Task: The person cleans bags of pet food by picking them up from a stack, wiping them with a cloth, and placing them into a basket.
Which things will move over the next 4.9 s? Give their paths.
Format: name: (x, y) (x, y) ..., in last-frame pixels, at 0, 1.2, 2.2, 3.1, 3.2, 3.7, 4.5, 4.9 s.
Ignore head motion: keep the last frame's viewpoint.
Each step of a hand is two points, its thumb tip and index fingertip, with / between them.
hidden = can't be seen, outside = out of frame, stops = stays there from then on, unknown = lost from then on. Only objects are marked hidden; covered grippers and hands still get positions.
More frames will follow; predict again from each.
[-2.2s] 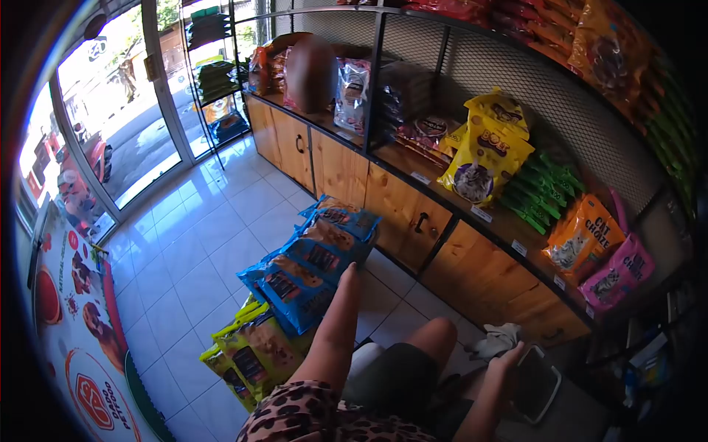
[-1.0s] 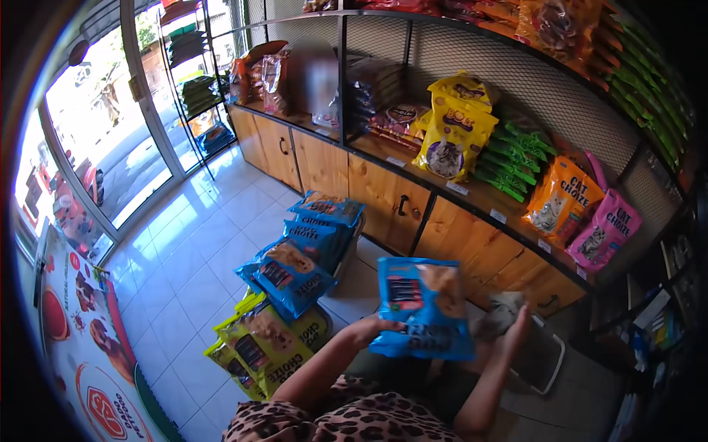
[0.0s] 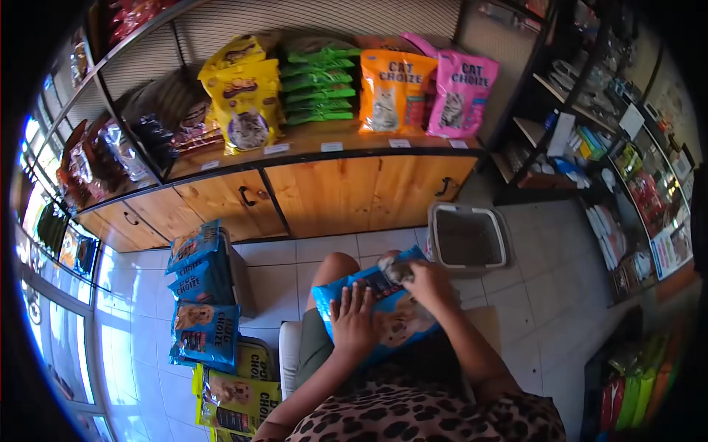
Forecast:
grey wiping cloth: (395, 269) (455, 286) (450, 251) (381, 273) stops
left hand: (377, 318)/(369, 293) (357, 359)/(333, 327) (363, 298)/(344, 275) (365, 285)/(356, 271) (365, 285)/(356, 271) (365, 285)/(357, 269) (354, 304)/(350, 290) (352, 312)/(349, 299)
right hand: (404, 282)/(407, 270) (444, 297)/(446, 280) (439, 277)/(445, 258) (387, 287)/(384, 269) stops

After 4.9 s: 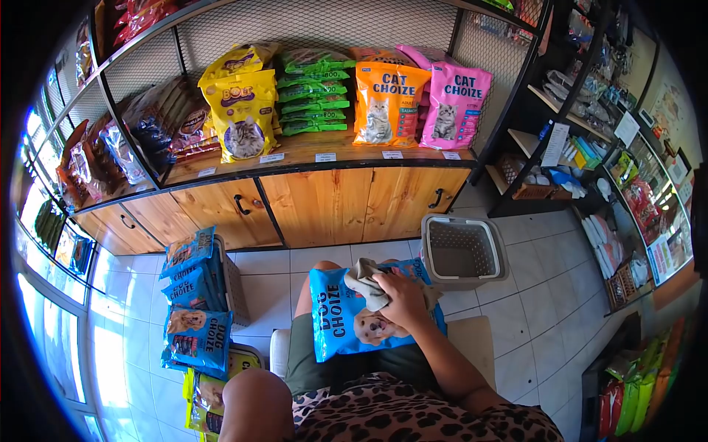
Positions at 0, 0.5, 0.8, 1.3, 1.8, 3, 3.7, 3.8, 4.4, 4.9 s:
grey wiping cloth: (371, 283) (388, 285) (448, 267) (412, 272) (419, 262) (421, 253) (404, 265) (397, 270) (397, 293) (404, 262)
left hand: (342, 320)/(339, 307) (384, 293)/(371, 268) (398, 300)/(393, 275) (397, 309)/(390, 285) (397, 306)/(391, 280) (399, 302)/(393, 279) (403, 305)/(397, 280) (398, 304)/(392, 280) (391, 296)/(378, 269) (390, 295)/(374, 270)
right hand: (379, 296)/(375, 277) (408, 298)/(407, 283) (443, 274)/(442, 262) (419, 292)/(423, 276) (424, 275)/(425, 261) (416, 258)/(418, 246) (422, 287)/(417, 268) (410, 287)/(409, 273) (404, 294)/(400, 284) (419, 265)/(413, 258)

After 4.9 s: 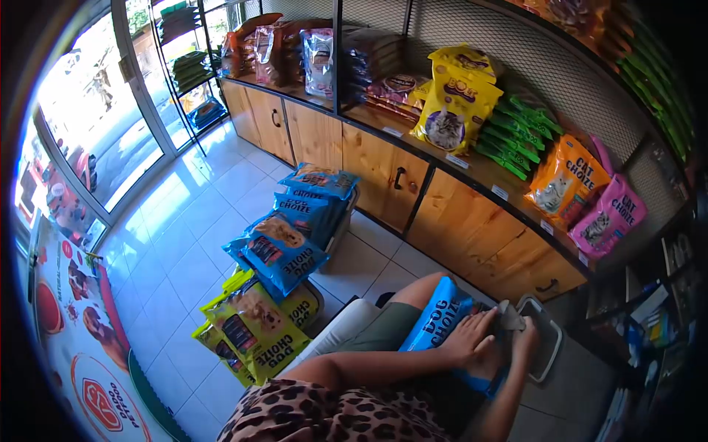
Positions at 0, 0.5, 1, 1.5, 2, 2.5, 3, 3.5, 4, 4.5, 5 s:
blue Dog Choize food bag: (457, 337) (456, 335) (459, 338) (454, 338) (473, 340) (466, 335) (466, 337) (468, 332) (466, 332) (465, 333) (457, 343)
grey wiping cloth: (508, 319) (526, 313) (508, 315) (500, 320) (499, 293) (431, 267) (426, 254) (410, 358) (411, 339) (429, 331) (461, 289)
left hand: (489, 338)/(491, 310) (483, 322)/(479, 292) (443, 312)/(441, 284) (436, 295)/(429, 277) (498, 315)/(504, 293) (445, 268)/(437, 267) (434, 253)/(428, 253) (420, 345)/(416, 342) (443, 341)/(441, 334) (451, 338)/(450, 329) (457, 292)/(457, 287)
right hand: (517, 330)/(516, 321) (512, 321)/(513, 318) (512, 323)/(516, 312) (506, 323)/(511, 312) (504, 308)/(499, 301) (489, 305)/(492, 299) (489, 302)/(491, 299) (461, 285)/(459, 288) (461, 290)/(461, 289) (462, 293)/(463, 292) (467, 289)/(469, 293)

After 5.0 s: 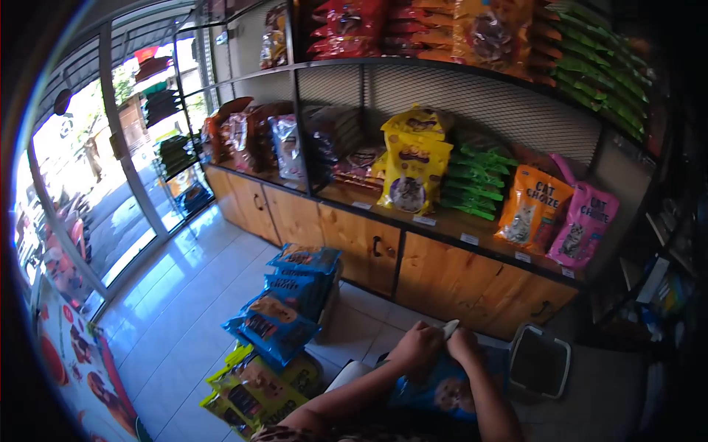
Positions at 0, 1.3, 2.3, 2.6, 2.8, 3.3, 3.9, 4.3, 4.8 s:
blue Dog Choize food bag: (448, 383) (451, 376) (454, 372) (455, 375) (457, 373) (460, 370) (464, 370) (451, 371) (454, 372)
grey wiping cloth: (442, 335) (440, 322) (397, 404) (418, 362) (397, 410) (416, 412) (449, 330) (486, 350) (500, 353)
left hand: (438, 339)/(439, 334) (436, 341)/(434, 339) (415, 380)/(411, 382) (420, 358)/(409, 361) (408, 399)/(399, 400) (425, 402)/(413, 405) (427, 356)/(425, 338) (427, 369)/(426, 344) unknown
right hand: (450, 334)/(454, 337) (432, 335)/(431, 339) (437, 329)/(433, 332) (438, 329)/(434, 331) (439, 329)/(435, 333) (437, 324)/(433, 328) (437, 323)/(436, 314) (482, 339)/(481, 341) (497, 339)/(498, 341)

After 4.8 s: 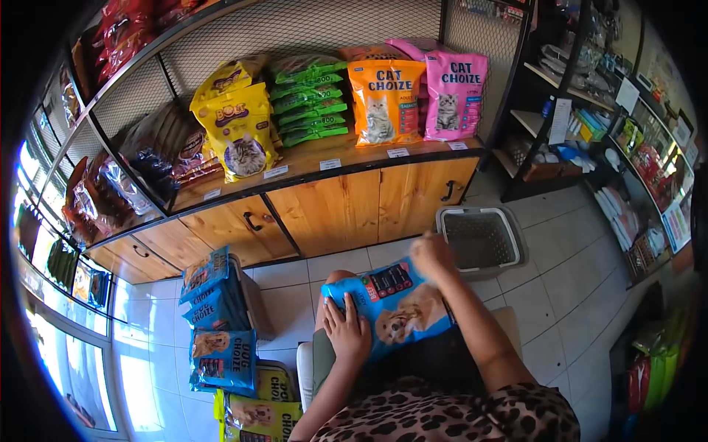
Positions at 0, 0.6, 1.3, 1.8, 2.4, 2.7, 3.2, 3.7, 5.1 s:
blue Dog Choize food bag: (389, 309) (393, 308) (392, 304) (391, 309) (410, 285) (402, 286) (393, 287) (406, 294) (394, 317)
grey wiping cloth: (426, 263) (433, 252) (453, 324) (443, 268) (494, 261) (473, 279) (441, 304) (411, 297) (410, 283)
right hand: (414, 250)/(417, 252) (421, 235)/(415, 230) (454, 334)/(454, 328) (429, 258)/(432, 268) (487, 278)/(485, 266) unknown

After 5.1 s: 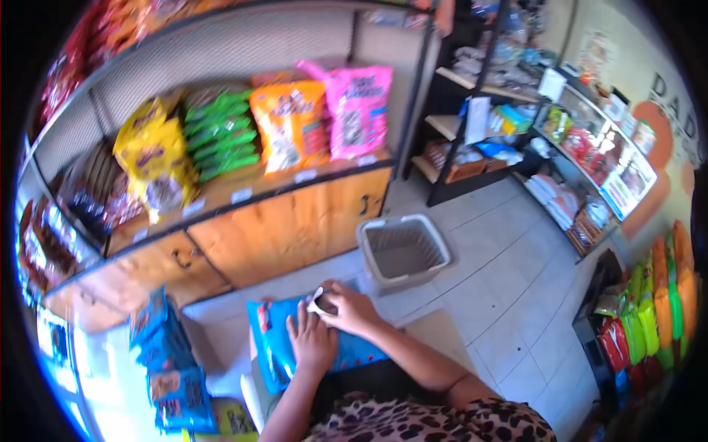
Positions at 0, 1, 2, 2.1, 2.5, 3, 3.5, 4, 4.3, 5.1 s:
blue Dog Choize food bag: (317, 337) hidden (312, 331) (310, 333) (305, 336) (316, 331) (294, 335) (304, 340) (308, 335) (312, 346)
grey wiping cloth: (323, 303) (381, 357) (400, 350) (387, 328) (344, 324) (348, 323) (352, 314) (322, 298) (243, 347) (248, 341)
right hand: (325, 301)/(326, 291) (387, 360)/(379, 352) (402, 354)/(395, 337) (385, 330)/(376, 312) (342, 303)/(332, 293) (347, 301)/(338, 289) (359, 297)/(339, 293) (325, 297)/(322, 292) (322, 294)/(323, 280) (280, 294)/(296, 302)

